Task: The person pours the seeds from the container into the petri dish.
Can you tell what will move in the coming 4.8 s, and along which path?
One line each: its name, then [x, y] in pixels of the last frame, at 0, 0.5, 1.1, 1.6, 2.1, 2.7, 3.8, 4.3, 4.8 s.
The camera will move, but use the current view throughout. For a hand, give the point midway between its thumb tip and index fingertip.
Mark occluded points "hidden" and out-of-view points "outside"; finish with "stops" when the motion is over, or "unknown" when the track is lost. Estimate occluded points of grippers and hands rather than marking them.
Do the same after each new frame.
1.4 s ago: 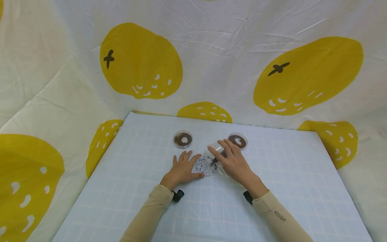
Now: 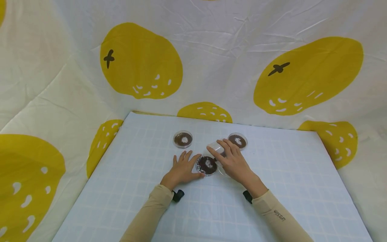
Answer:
clear plastic seed container: [218, 153] [218, 153] [220, 154] [226, 153] [233, 153] [247, 152] [280, 155] stops
right hand: [215, 155] [215, 156] [220, 154] [226, 153] [235, 152] [250, 151] [286, 153] [287, 154] [291, 152]

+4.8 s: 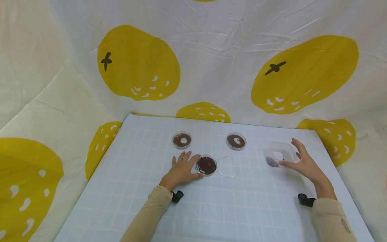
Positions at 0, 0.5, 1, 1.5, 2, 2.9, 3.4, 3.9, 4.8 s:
clear petri dish lid: [227, 167] [227, 167] [227, 167] [227, 167] [228, 167] [228, 166] [228, 164] [224, 163] [210, 163]
right hand: [289, 151] [277, 147] [248, 158] [234, 164] [232, 168] [231, 167] [227, 164] [220, 161] [206, 163]

